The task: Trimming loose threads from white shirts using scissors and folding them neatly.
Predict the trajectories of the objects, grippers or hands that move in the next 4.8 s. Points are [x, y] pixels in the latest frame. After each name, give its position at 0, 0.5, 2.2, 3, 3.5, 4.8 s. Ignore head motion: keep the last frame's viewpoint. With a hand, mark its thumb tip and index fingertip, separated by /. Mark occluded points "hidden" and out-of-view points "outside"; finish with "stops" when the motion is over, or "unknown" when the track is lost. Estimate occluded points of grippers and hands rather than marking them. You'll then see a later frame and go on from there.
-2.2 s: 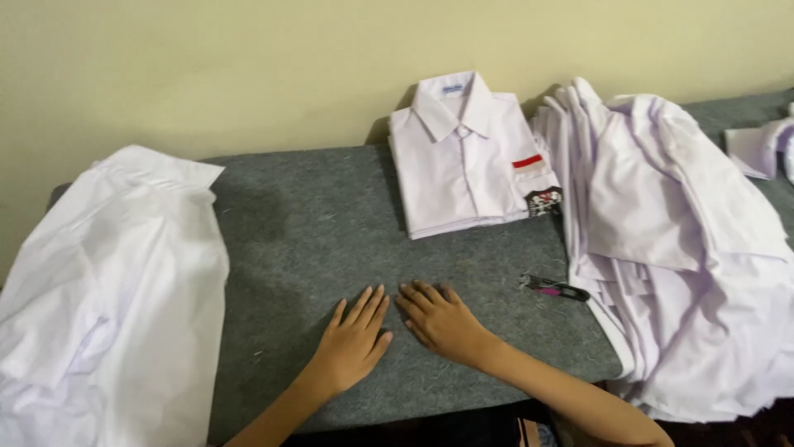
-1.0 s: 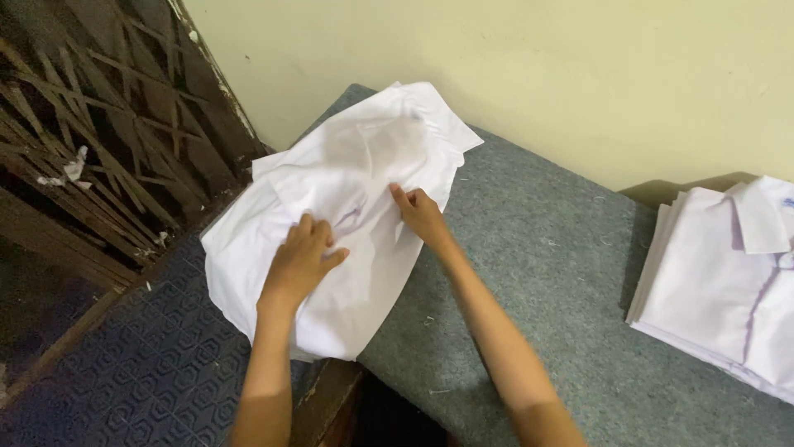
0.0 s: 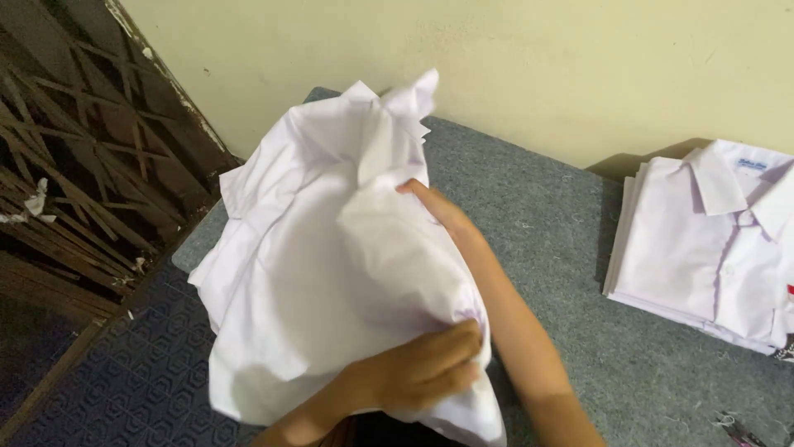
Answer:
white collared shirt: [378, 261] [523, 310] [539, 374] [545, 373] [573, 369] [564, 372]
left hand: [479, 364]/[466, 372] [423, 275]/[432, 255] [447, 436]/[450, 433] [564, 269]/[560, 229] [546, 198]/[541, 206] [569, 282]/[554, 263]
right hand: [401, 185]/[400, 190] [564, 240]/[539, 238] [530, 287]/[525, 288] [607, 396]/[627, 372] outside [641, 352]/[633, 346]

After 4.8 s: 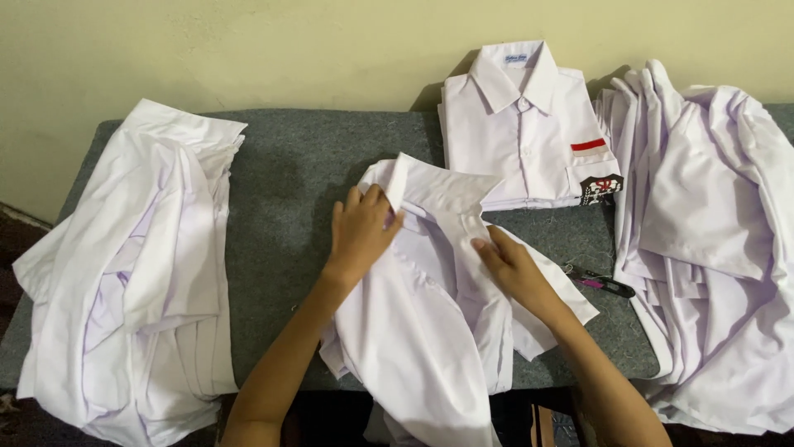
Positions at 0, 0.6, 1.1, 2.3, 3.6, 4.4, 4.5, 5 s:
white collared shirt: [422, 298] [443, 266] [441, 292] [430, 304] [429, 281] stops
left hand: [401, 220]/[385, 209] [302, 157]/[303, 155] [386, 269]/[393, 254] [211, 358]/[261, 354] [395, 196]/[418, 189] [411, 242]/[428, 213] stops
right hand: [479, 250]/[475, 248] [589, 199]/[581, 205] [566, 220]/[577, 246] [601, 262]/[617, 241] [437, 223]/[440, 218] [435, 255]/[429, 254] [431, 285]/[423, 281] [423, 293]/[417, 292]

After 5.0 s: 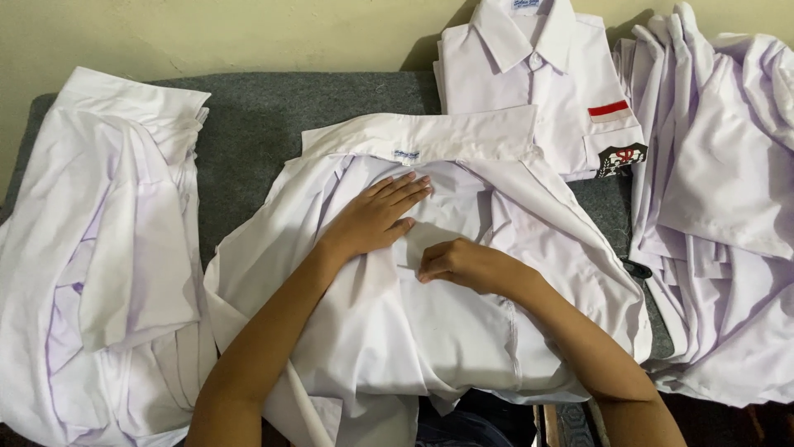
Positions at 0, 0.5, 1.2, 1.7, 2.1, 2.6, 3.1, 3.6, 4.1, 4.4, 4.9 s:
white collared shirt: [428, 273] [426, 274] [418, 271] [416, 276] [425, 264] [415, 247] [410, 241] [405, 243] [407, 240] stops
left hand: [411, 224]/[428, 192] [411, 225]/[426, 196] [419, 216]/[438, 196] [468, 156]/[457, 118] [449, 109]/[425, 112] [404, 58]/[372, 74] [341, 49]/[313, 63] [345, 67]/[325, 48] [582, 298]/[577, 284] [580, 287]/[565, 283] [578, 269]/[556, 278]
right hand: [427, 283]/[420, 281] [450, 234]/[441, 225] [591, 211]/[600, 188] [577, 220]/[577, 207] [582, 234]/[581, 234] [567, 322]/[577, 316] [608, 287]/[607, 299] [637, 314]/[611, 309] [611, 316]/[583, 303] [602, 322]/[588, 296] [595, 314]/[586, 291]

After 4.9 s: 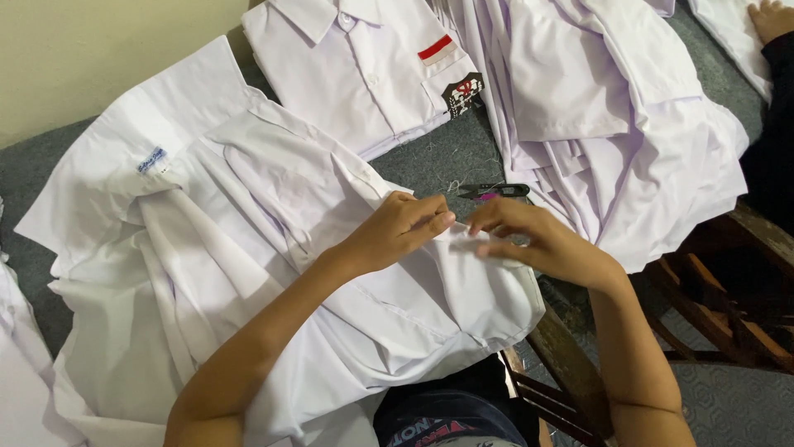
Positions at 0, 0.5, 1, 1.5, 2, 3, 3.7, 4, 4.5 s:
black and pink thread snips: [495, 191] [495, 191] [495, 191] [495, 191] [488, 187] [499, 182] [498, 225] [487, 232] [484, 236]
left hand: [450, 217]/[439, 232] [442, 211]/[432, 228] [446, 226]/[440, 233] [446, 223]/[443, 230] [447, 238]/[443, 233] [441, 231]/[439, 226] [439, 231]/[440, 234] stops
right hand: [476, 254]/[461, 235] [452, 266]/[435, 263] [484, 190]/[483, 189] [474, 242]/[467, 235] [476, 205]/[477, 182] [504, 188]/[507, 186] [458, 241]/[454, 228] [457, 234]/[448, 226] [460, 232]/[448, 228]

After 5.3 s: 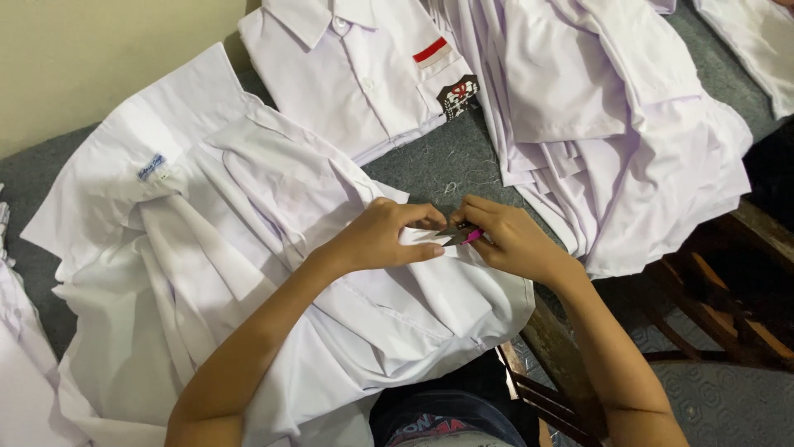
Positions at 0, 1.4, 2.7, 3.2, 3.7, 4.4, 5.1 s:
white collared shirt: [267, 258] [276, 236] [275, 234] [276, 231] [271, 249] [260, 268] [260, 282]
black and pink thread snips: [465, 236] [490, 271] [501, 255] [544, 244] [540, 237] [530, 233] [528, 225]
left hand: [442, 251]/[442, 226] [449, 245]/[453, 239] [449, 242]/[450, 241] [391, 214]/[396, 208] [389, 298]/[396, 265] [330, 291]/[310, 324] [272, 277]/[244, 268]
right hand: [467, 238]/[462, 229] [473, 277]/[476, 254] [486, 260]/[490, 247] [517, 238]/[520, 245] [494, 235]/[502, 246] [489, 226]/[509, 240] [494, 215]/[507, 225]

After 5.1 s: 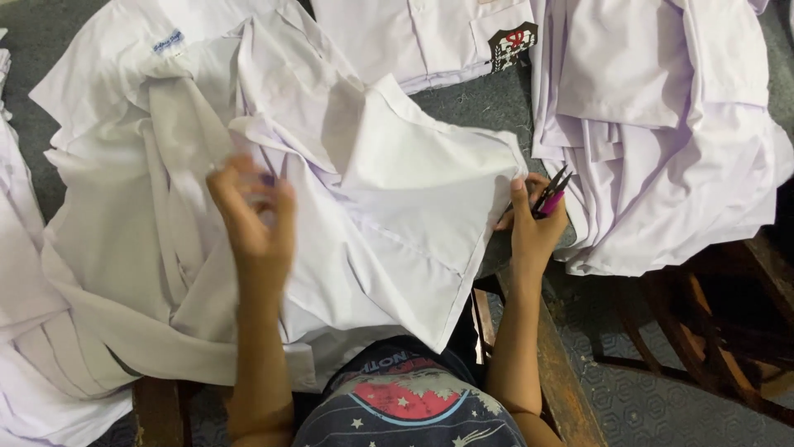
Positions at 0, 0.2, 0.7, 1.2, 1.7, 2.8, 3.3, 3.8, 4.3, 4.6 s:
white collared shirt: [267, 186] [263, 186] [265, 187] [268, 189] [275, 199] [256, 169] [254, 170] [236, 177] stops
black and pink thread snips: [552, 195] [556, 209] [521, 235] [512, 239] [515, 216] [532, 158] [501, 156] [447, 172] [501, 169] [512, 181]
left hand: [280, 185]/[253, 168] [370, 267]/[381, 269] [421, 254]/[417, 248] [418, 220]/[413, 215] [329, 294]/[307, 295] [207, 165]/[193, 159] [234, 223]/[220, 215] [276, 320]/[252, 347] [203, 310]/[214, 299] [135, 394]/[154, 371]
right hand: [519, 179]/[528, 193] [522, 197]/[535, 219] [477, 238]/[511, 252] [477, 244]/[498, 254] [471, 217]/[488, 231] [489, 145]/[509, 168] [465, 155]/[487, 169] [401, 196]/[439, 189] [448, 164]/[481, 175] [462, 175]/[495, 185]

